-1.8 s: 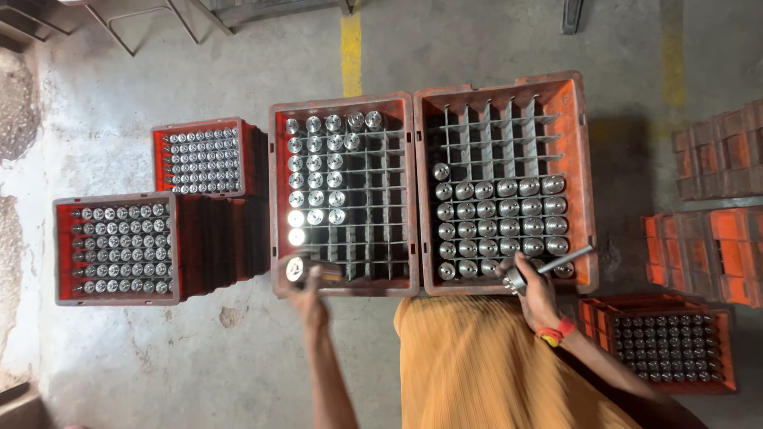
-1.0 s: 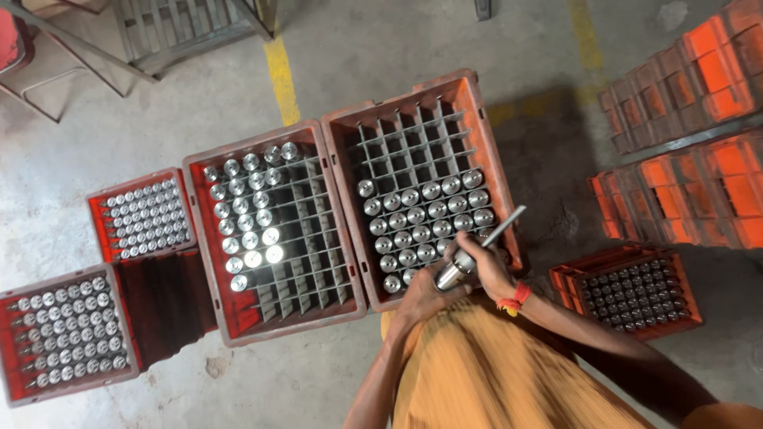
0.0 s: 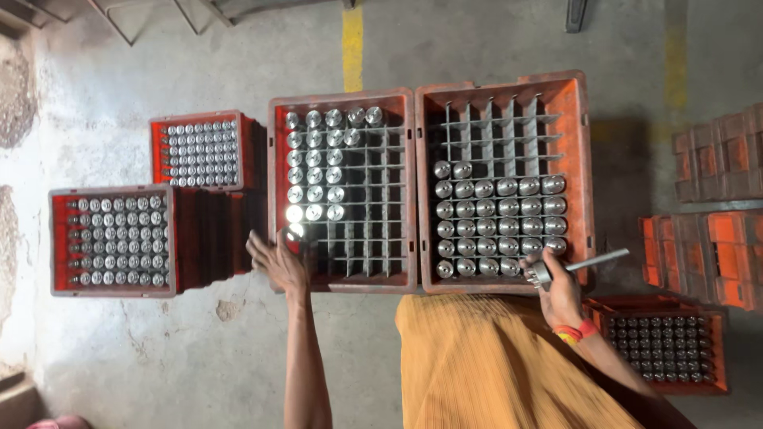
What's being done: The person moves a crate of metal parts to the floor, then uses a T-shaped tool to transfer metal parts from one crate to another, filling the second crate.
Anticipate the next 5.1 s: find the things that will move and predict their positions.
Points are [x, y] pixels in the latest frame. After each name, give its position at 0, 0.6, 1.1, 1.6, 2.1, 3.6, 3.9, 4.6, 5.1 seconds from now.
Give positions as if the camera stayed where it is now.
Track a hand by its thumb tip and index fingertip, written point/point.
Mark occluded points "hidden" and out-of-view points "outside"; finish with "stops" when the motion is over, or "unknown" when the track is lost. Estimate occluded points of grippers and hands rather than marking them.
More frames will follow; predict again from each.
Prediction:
T-shaped metal tool: [563, 268] [539, 270] [539, 272] [618, 259] [589, 272] [578, 246] [609, 252] [569, 258] [534, 264]
shiny metal cylinder: [294, 234] [342, 255] [502, 287] [477, 187] [484, 167] stops
shiny metal cylinder: [335, 212] [335, 212] [335, 212] [335, 212] [335, 212] [511, 262] [499, 172] [517, 162] [517, 162]
shiny metal cylinder: [314, 212] [314, 212] [314, 212] [314, 212] [314, 212] [314, 212] [314, 212] [313, 211] [388, 233]
left hand: [307, 245]/[279, 227] [369, 247]/[358, 250] [515, 309]/[499, 285] [471, 196]/[467, 170] [378, 218]/[376, 199] [524, 276]/[513, 249] [483, 188]/[500, 157] [321, 214]/[304, 201] [407, 228]/[401, 236]
right hand: [549, 251]/[537, 256] [519, 258]/[507, 269] [514, 256]/[500, 273] [604, 237]/[585, 243] [574, 254]/[559, 257] [560, 230]/[542, 244] [592, 229]/[573, 236] [552, 242]/[540, 246] [514, 250]/[500, 262]

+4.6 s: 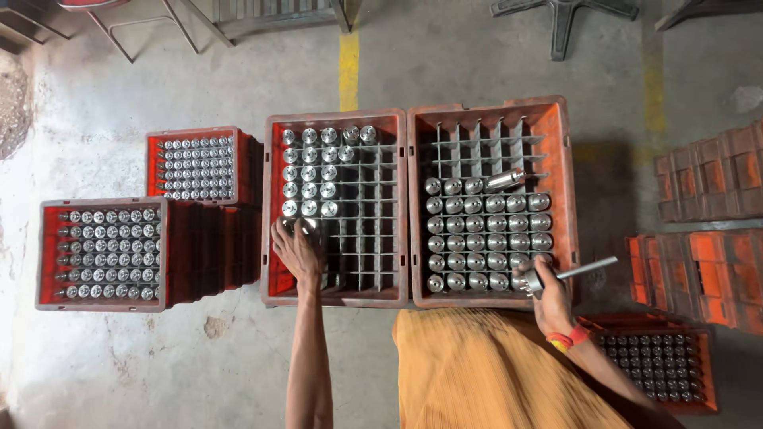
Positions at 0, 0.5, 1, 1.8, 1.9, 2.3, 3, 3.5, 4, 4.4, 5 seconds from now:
T-shaped metal tool: [557, 275] [523, 281] [520, 283] [557, 212] [554, 204] [533, 183] [529, 220] [555, 262] [527, 270] [502, 273] [528, 265]
shiny metal cylinder: [308, 226] [381, 248] [495, 296] [427, 161] [431, 157] [437, 150] [449, 167] [433, 169] stops
shiny metal cylinder: [288, 225] [288, 225] [288, 225] [288, 225] [288, 225] [288, 225] [288, 225] [288, 225] [285, 232] [412, 271] [503, 292]
left hand: [315, 230]/[298, 216] [399, 244]/[394, 251] [499, 311]/[491, 287] [416, 196]/[417, 174] [422, 201]/[420, 176] [437, 150]/[446, 122] [438, 187]/[458, 165] [361, 236]/[344, 219] [299, 235]/[278, 222] [431, 269]/[419, 274] [514, 310]/[501, 295]
right hand: [540, 260]/[529, 264] [503, 267]/[490, 278] [497, 266]/[484, 281] [542, 188]/[526, 189] [538, 179]/[526, 177] [515, 161]/[515, 149] [513, 200]/[500, 201] [539, 245]/[532, 241] [508, 261]/[498, 257] [480, 268]/[474, 262] [503, 258]/[494, 255]

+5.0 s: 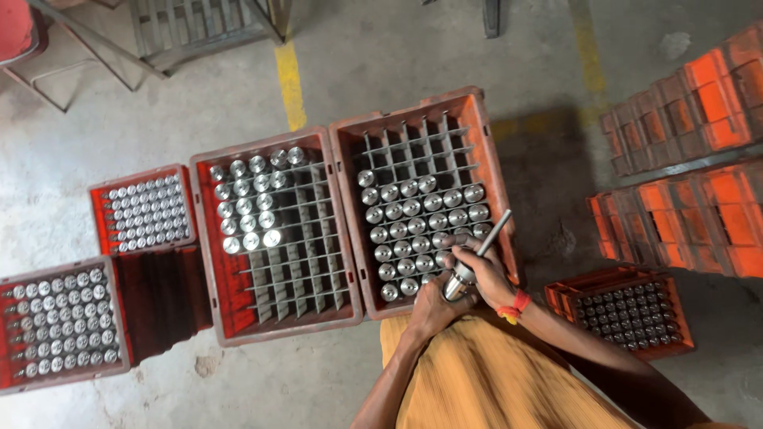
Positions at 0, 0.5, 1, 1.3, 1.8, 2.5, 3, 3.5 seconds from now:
T-shaped metal tool: [479, 253] [556, 226] [543, 253] [502, 257] [473, 272] [486, 249] [535, 248] [506, 259]
shiny metal cylinder: [455, 286] [455, 204] [448, 178] stops
shiny metal cylinder: [272, 238] [272, 238] [272, 238] [274, 235] [321, 268] [449, 281] [464, 177] [475, 169]
left hand: [473, 300]/[460, 286] [459, 217]/[448, 192] [372, 231]/[369, 220] [289, 240]/[265, 230] [329, 261]/[333, 268] [466, 296]/[461, 277] [459, 198]/[459, 181] [266, 236]/[247, 228]
right hand: [454, 251]/[446, 249] [536, 210]/[533, 201] [549, 232]/[531, 230] [487, 244]/[479, 257] [453, 268]/[447, 262] [466, 242]/[464, 235] [511, 235]/[508, 225] [484, 251]/[479, 243]

